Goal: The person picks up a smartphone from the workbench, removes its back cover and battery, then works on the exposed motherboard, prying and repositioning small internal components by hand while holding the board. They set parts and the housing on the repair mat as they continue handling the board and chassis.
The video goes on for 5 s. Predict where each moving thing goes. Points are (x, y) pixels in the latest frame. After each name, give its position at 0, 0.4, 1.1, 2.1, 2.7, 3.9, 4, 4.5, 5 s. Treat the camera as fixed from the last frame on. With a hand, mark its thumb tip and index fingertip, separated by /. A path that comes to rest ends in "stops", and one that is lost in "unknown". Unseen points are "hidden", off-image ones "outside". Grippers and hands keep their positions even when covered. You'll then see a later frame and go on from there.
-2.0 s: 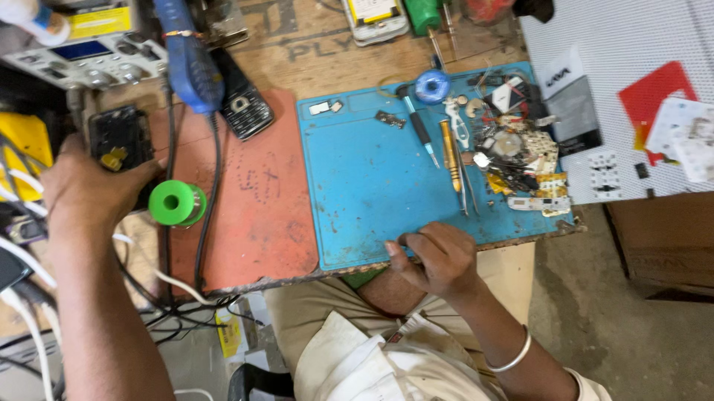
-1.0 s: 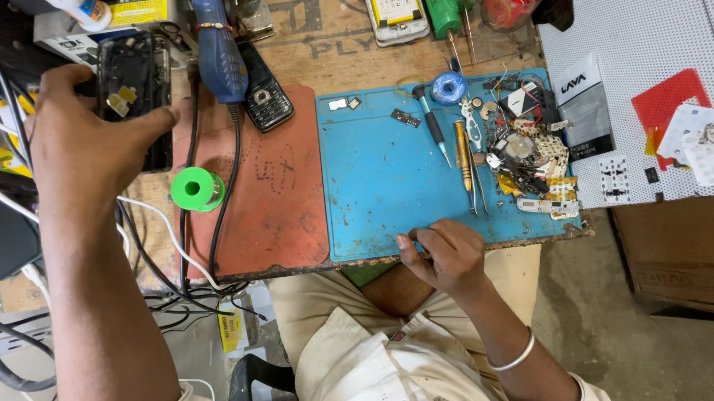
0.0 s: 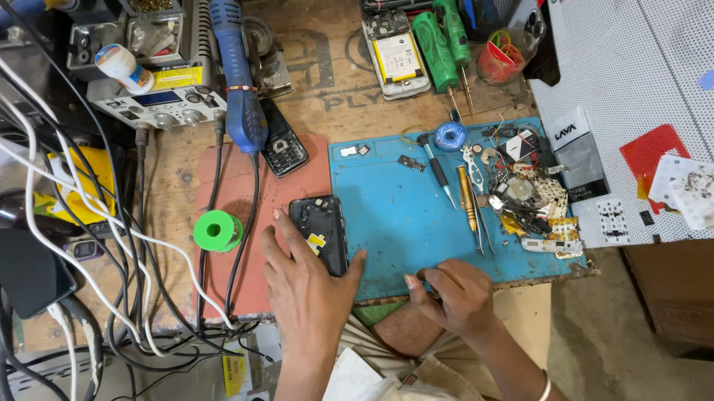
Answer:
black phone back cover: (319, 237) (340, 243) (346, 240) (397, 189) stops
black phone battery: hidden hidden hidden (375, 243) (372, 243) (444, 241) (443, 243) (440, 253) (432, 256)
phone motherboard: hidden hidden hidden (327, 232) (328, 232) (329, 229) (329, 229) (321, 231) (309, 233)
stepped metal shield with yellow underside: (316, 243) (333, 243) (343, 239) (394, 190) stops
metal shield with blue patch: hidden (348, 264) (360, 257) (417, 199) stops
left hand: (360, 255)/(272, 210) (366, 259)/(275, 228) (302, 261)/(267, 200) (331, 271)/(284, 219) (328, 260)/(300, 225) (330, 252)/(299, 223) (327, 252)/(302, 228) (296, 249)/(288, 231) (280, 250)/(280, 234)
right hand: (408, 275)/(424, 279) (402, 275)/(417, 262) (347, 284)/(378, 215) (411, 227)/(419, 162) (375, 273)/(375, 208) (468, 249)/(479, 234) (466, 252)/(479, 240) (459, 260)/(481, 250) (393, 271)/(402, 219)

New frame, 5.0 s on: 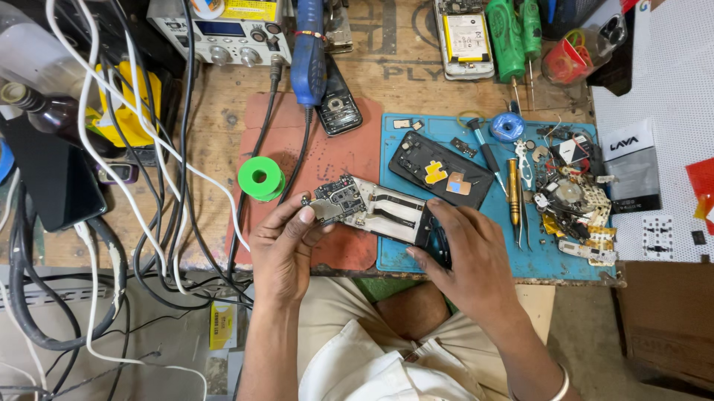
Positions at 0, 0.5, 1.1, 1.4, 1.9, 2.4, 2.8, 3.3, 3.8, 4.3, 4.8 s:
smartphone chassis with silver interior: (382, 211) (371, 193) (359, 189) stops
phone motherboard: (336, 200) (343, 198) (368, 214) (365, 202) (363, 200) (362, 201) (362, 201) (361, 199) (362, 202) stops
stepped metal shield with yellow underside: (435, 172) (435, 172) (435, 172) (435, 172) (435, 172) (435, 172) (435, 172) (435, 172) (431, 181) (387, 213) (367, 206)
left hand: (305, 213)/(307, 196) (313, 208)/(315, 193) (354, 223)/(356, 204) (343, 213)/(348, 190) (341, 213)/(346, 187) (340, 213)/(343, 187) (339, 212)/(342, 186) (339, 211)/(342, 184) (341, 212)/(345, 186) (348, 215)/(344, 192) (354, 220)/(347, 198)
right hand: (413, 252)/(435, 202) (387, 233)/(411, 181) (410, 229)/(415, 206) (457, 183)/(470, 167) (435, 186)/(453, 171) (483, 172)/(484, 159) (466, 188)/(471, 170) (435, 186)/(449, 174) (447, 194)/(448, 178) (399, 212)/(400, 197) (383, 210)/(386, 202)

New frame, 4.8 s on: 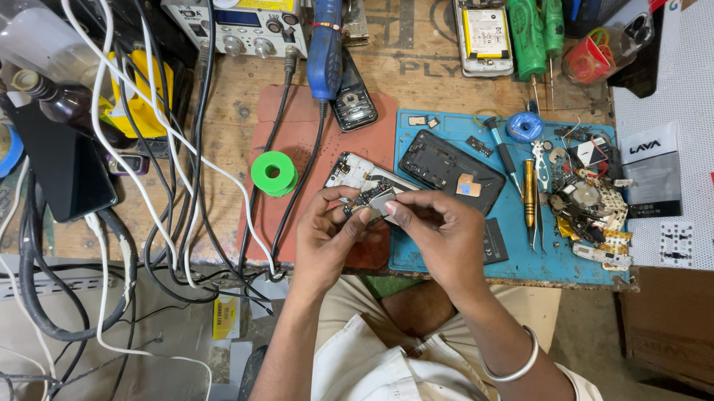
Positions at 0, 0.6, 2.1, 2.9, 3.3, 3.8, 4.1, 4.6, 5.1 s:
phone motherboard: (371, 203) (365, 205) (374, 218) (377, 219) (369, 222) (364, 219) (364, 222) (365, 216) (364, 214)
stepped metal shield with yellow underside: (380, 204) hidden (375, 222) (377, 228) (375, 219) (366, 223) (368, 227) (369, 218) (366, 215)
left hand: (364, 216)/(356, 194) (366, 217)/(363, 195) (367, 229)/(361, 209) (367, 234)/(362, 208) (369, 236)/(366, 230) (368, 228)/(364, 219) (369, 231)/(366, 221) (370, 224)/(365, 222) (375, 228)/(373, 227)
right hand: (394, 208)/(397, 199) (386, 212)/(397, 200) (394, 224)/(390, 207) (391, 228)/(391, 210) (384, 231)/(386, 217) (386, 234)/(387, 227) (396, 223)/(392, 213) (393, 229)/(392, 208) (392, 227)/(394, 203)

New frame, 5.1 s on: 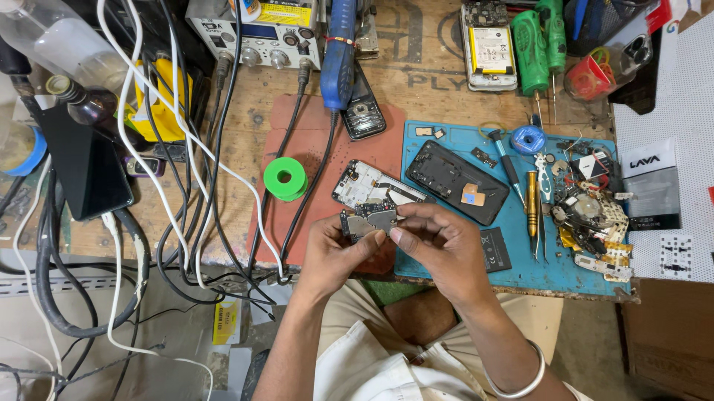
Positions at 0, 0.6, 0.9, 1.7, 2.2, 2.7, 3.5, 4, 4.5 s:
phone motherboard: (369, 221) (386, 210) (374, 204) stops
stepped metal shield with yellow underside: (371, 222) (388, 210) hidden hidden hidden hidden hidden hidden hidden
metal shield with blue patch: (473, 195) (473, 195) (473, 195) (473, 195) (472, 194) (485, 200) (472, 193) (468, 203) (457, 202)
left hand: (380, 235)/(378, 234) (363, 219)/(377, 218) (361, 221)/(363, 183) (328, 201)/(361, 198) (330, 199)/(364, 201) stops
right hand: (397, 234)/(399, 211) (417, 220)/(420, 201) (390, 232)/(399, 217) (481, 209)/(484, 192) (473, 205)/(483, 183) (492, 204)/(495, 197) (478, 203)/(485, 175) (486, 200)/(480, 195) (473, 207)/(472, 198)

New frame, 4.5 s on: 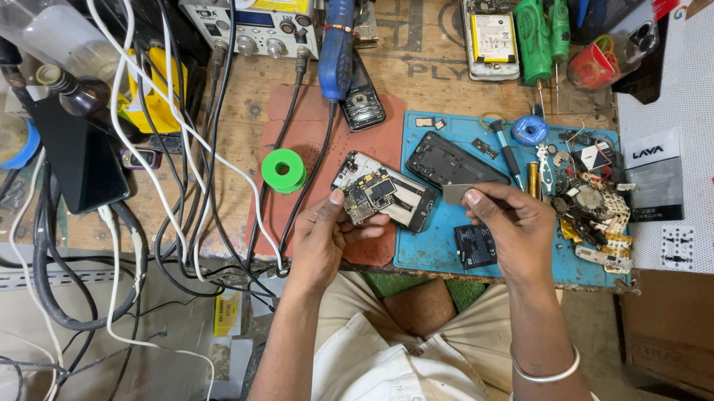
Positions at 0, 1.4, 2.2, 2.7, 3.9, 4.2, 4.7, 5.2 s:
phone motherboard: (368, 195) (376, 203) (372, 211) (368, 222) (371, 221) (364, 224) (372, 225) (384, 207)
metal shield with blue patch: (457, 194) (389, 208) (384, 216) hidden hidden hidden hidden hidden
left hand: (334, 193)/(366, 196) (378, 216)/(376, 196) (376, 221)/(372, 205) (377, 229)/(375, 213) (377, 230)/(373, 212) (368, 233)/(365, 219) (364, 232)/(362, 218) (362, 217)/(367, 189)
right hand: (474, 199)/(472, 190) (402, 206)/(405, 198) (401, 215)/(400, 203) (396, 227)/(394, 211) (395, 230)/(395, 214) (385, 230)/(388, 217) (386, 234)/(388, 220) (404, 226)/(401, 210)

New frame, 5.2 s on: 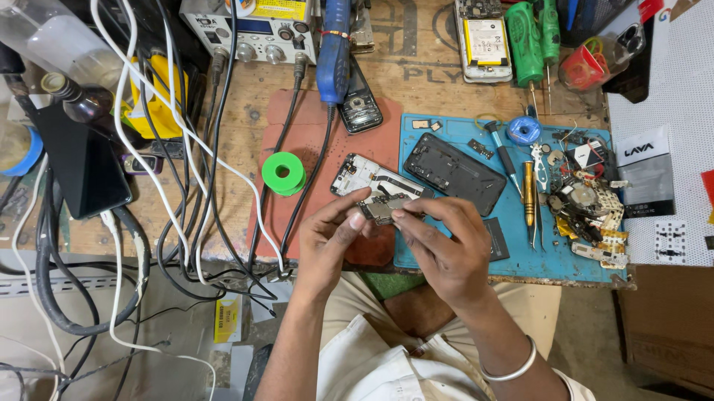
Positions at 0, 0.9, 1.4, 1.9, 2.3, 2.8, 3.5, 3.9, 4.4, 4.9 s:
phone motherboard: (383, 208) (388, 198) (386, 200) (386, 197) (385, 201) (380, 205) (318, 226) (345, 234) (364, 228) (376, 227)
metal shield with blue patch: hidden hidden hidden hidden hidden hidden (326, 215) (354, 225) (375, 225) (375, 216)
left hand: (361, 219)/(366, 191) (366, 215)/(363, 186) (363, 215)/(359, 187) (363, 213)/(360, 184) (362, 211)/(360, 185) (356, 209)/(360, 184) (256, 189)/(355, 167) (282, 186)/(389, 178) (289, 187)/(390, 184) (359, 212)/(394, 206)
right hand: (403, 226)/(399, 211) (483, 123)/(562, 36) unknown

